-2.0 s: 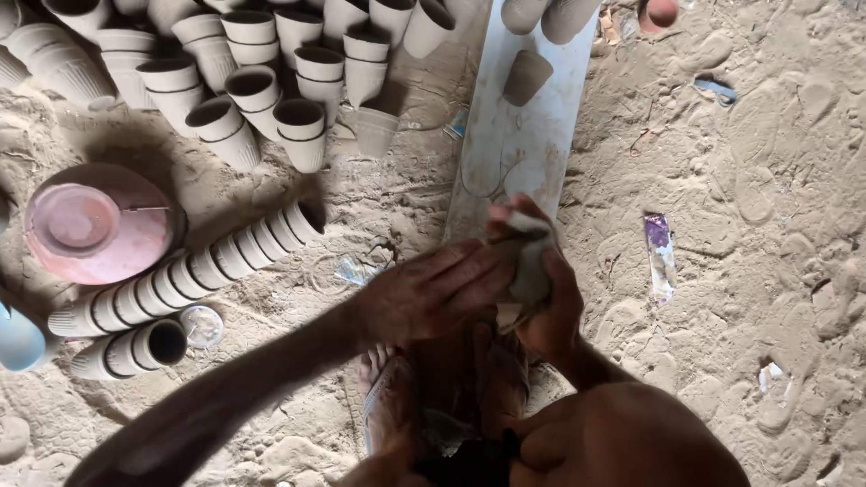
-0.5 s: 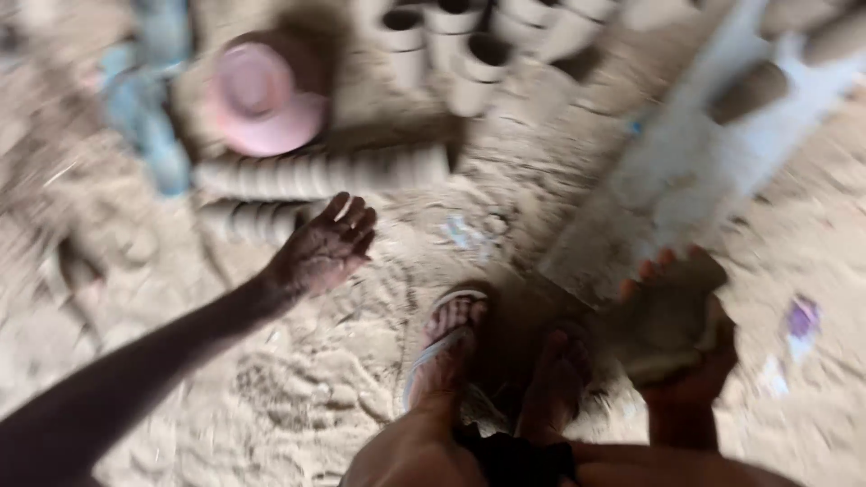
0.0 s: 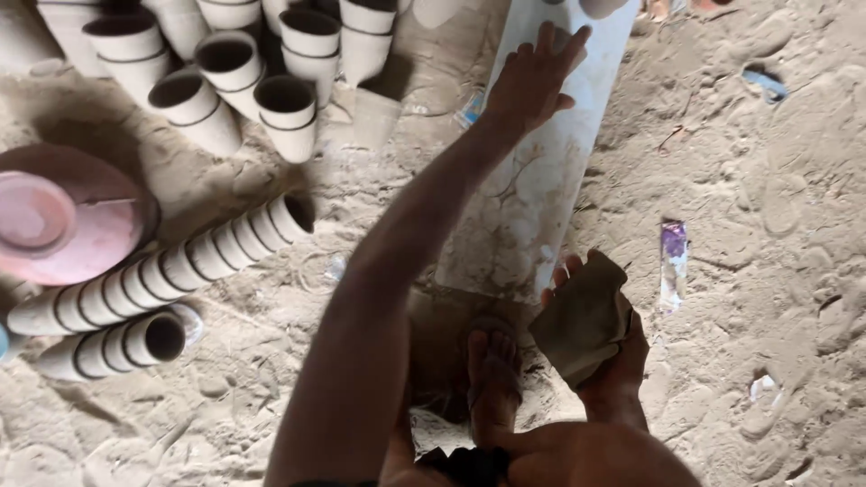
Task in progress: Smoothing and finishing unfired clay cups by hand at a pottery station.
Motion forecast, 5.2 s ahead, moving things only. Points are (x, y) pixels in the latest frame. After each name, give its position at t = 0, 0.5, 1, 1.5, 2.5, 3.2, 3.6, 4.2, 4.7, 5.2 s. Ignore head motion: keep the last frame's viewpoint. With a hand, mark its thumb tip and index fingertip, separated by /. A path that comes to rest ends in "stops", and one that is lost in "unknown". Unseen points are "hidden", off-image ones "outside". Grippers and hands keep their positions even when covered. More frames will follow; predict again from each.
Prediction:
olive-gray sanding sheet: (583, 319) (569, 245) (564, 262) (540, 259) (533, 307) (525, 264) (529, 275) (522, 277) (551, 284) (508, 243)
unfired clay cup: (558, 51) (531, 250) (527, 255) (513, 271) (515, 285) (438, 268) (383, 283) (172, 311) (179, 317) (179, 317)
unfired clay cup: (354, 52) (354, 52) (354, 52) (354, 52) (354, 52) (354, 52) (354, 52) (354, 52) (350, 66) (448, 241)
left hand: (565, 102)/(585, 27) (522, 277)/(538, 220) (528, 271)/(531, 248) (492, 292)/(536, 293) (513, 302)/(515, 254) (432, 327)/(421, 228) (391, 321)/(399, 271) (182, 337)/(166, 309) (380, 111)/(345, 84) (441, 260)/(439, 213)
right hand: (627, 287)/(595, 248) (608, 222)/(564, 187) (598, 262)/(588, 195) (567, 244)/(530, 204) (586, 310)/(580, 237) (564, 230)/(517, 188) (561, 244)/(523, 202) (551, 244)/(521, 208) (582, 249)/(549, 217) (538, 212)/(494, 190)

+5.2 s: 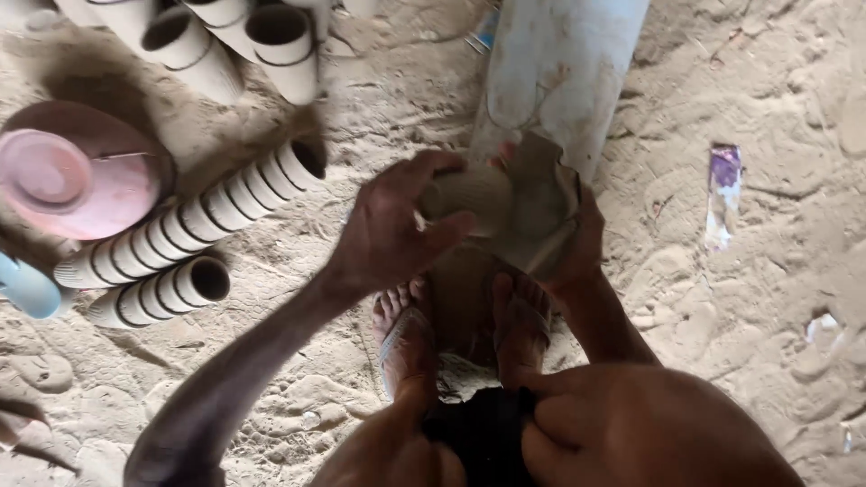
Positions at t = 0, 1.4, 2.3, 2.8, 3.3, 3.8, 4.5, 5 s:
olive-gray sanding sheet: (539, 203) (541, 262) (562, 253) (562, 261) (552, 229) (571, 231) (570, 255) (544, 227)
unfired clay cup: (467, 202) (503, 259) (520, 266) (518, 268) (460, 251) (307, 270) (232, 279) (232, 279)
unfired clay cup: (280, 37) (280, 37) (280, 37) (280, 37) (280, 37) (280, 37) (315, 47) (444, 231)
left hand: (462, 223)/(460, 170) (519, 271)/(520, 218) (507, 280)/(540, 246) (512, 297)/(534, 235) (471, 294)/(463, 193) (314, 269)/(331, 261) (292, 66)/(286, 41) (439, 242)/(424, 179)
right hand: (574, 167)/(525, 143) (588, 272)/(582, 191) (609, 238)/(572, 176) (606, 251)/(578, 187) (596, 195)/(541, 150) (593, 198)/(558, 181) (603, 215)/(559, 182) (581, 191)/(535, 167)

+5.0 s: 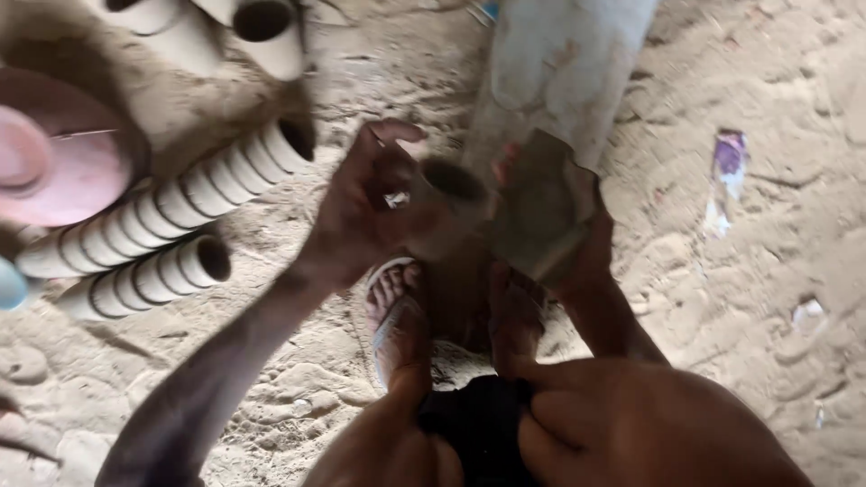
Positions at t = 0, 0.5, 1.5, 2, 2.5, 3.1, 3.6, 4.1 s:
olive-gray sanding sheet: (544, 203) (556, 205) (553, 230) (572, 235) (557, 206) (559, 215) (580, 286) (561, 214)
unfired clay cup: (444, 206) (521, 223) (518, 228) (527, 240) (522, 229) (520, 232) (537, 272) (499, 233)
left hand: (437, 218)/(421, 148) (534, 253)/(538, 189) (508, 234)/(516, 224) (506, 275)/(495, 198) (500, 258)/(546, 247) (511, 252)/(538, 237) (531, 287)/(538, 230) (472, 256)/(488, 232)
right hand: (584, 165)/(536, 139) (589, 191)/(549, 139) (585, 243)/(574, 172) (607, 243)/(583, 178) (588, 190)/(546, 147) (614, 195)/(569, 136) (605, 330)/(627, 254) (580, 177)/(523, 144)

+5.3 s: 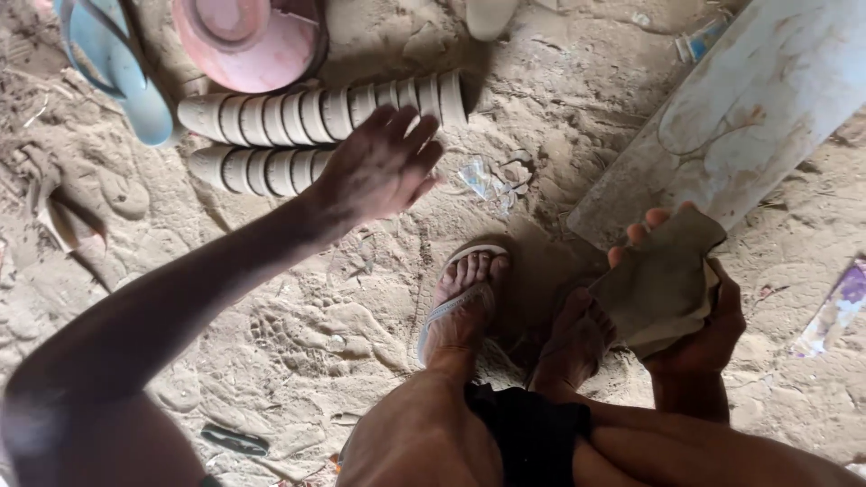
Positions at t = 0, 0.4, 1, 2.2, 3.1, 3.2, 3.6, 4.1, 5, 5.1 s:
olive-gray sanding sheet: (662, 280) (679, 287) (668, 259) (659, 288) (683, 326) (676, 325) (642, 275) (657, 266) (649, 285) (651, 286)
unfired clay cup: (490, 16) (509, 27) (622, 253) (631, 291) (651, 302) (643, 302) (615, 279) (560, 238) (369, 174) (369, 174)
left hand: (441, 173)/(421, 143) outside (623, 293)/(631, 216) (595, 305)/(656, 307) (627, 318)/(661, 263) (628, 313)/(641, 266) (576, 288)/(635, 295) (540, 279)/(557, 204) (425, 168)/(423, 139) (424, 159)/(417, 121)
right hand: (728, 263)/(684, 215) (744, 271)/(704, 226) (724, 241)/(668, 193) (703, 272)/(668, 220) (719, 350)/(731, 283) (710, 341)/(712, 274) (674, 253)/(636, 210) (725, 251)/(680, 195) (709, 271)/(669, 226) (707, 269)/(673, 217)

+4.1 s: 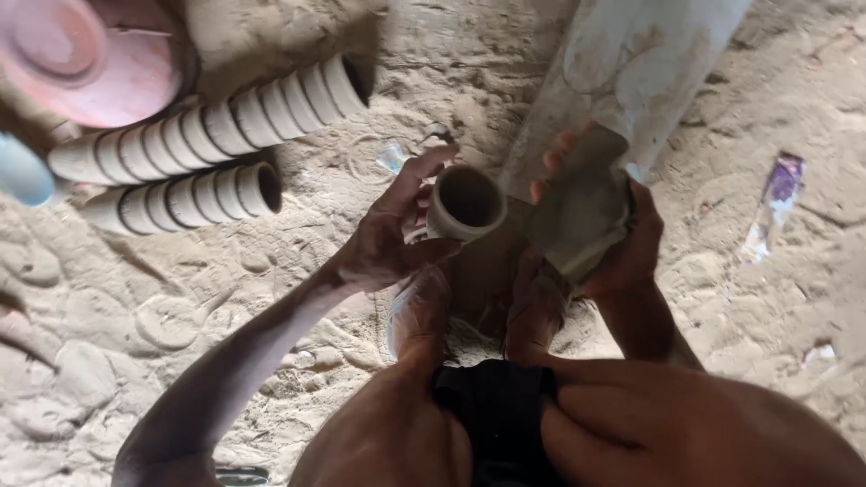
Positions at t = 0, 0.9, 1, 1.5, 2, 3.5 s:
olive-gray sanding sheet: (582, 206) (579, 226) (581, 226) (574, 209) (584, 216) (598, 238)
unfired clay cup: (467, 203) (276, 182) stops
unfired clay cup: hidden hidden hidden (454, 166) (550, 229) (563, 232)
left hand: (461, 249)/(457, 169) (322, 163)/(309, 134) (312, 154)/(291, 116) (462, 219)/(447, 113) (558, 265)/(586, 197) (554, 260)/(569, 209)
right hand: (638, 174)/(588, 129) (628, 198)/(585, 163) (626, 196)/(588, 152) (619, 174)/(571, 145) (623, 196)/(589, 142) (636, 249)/(632, 172)

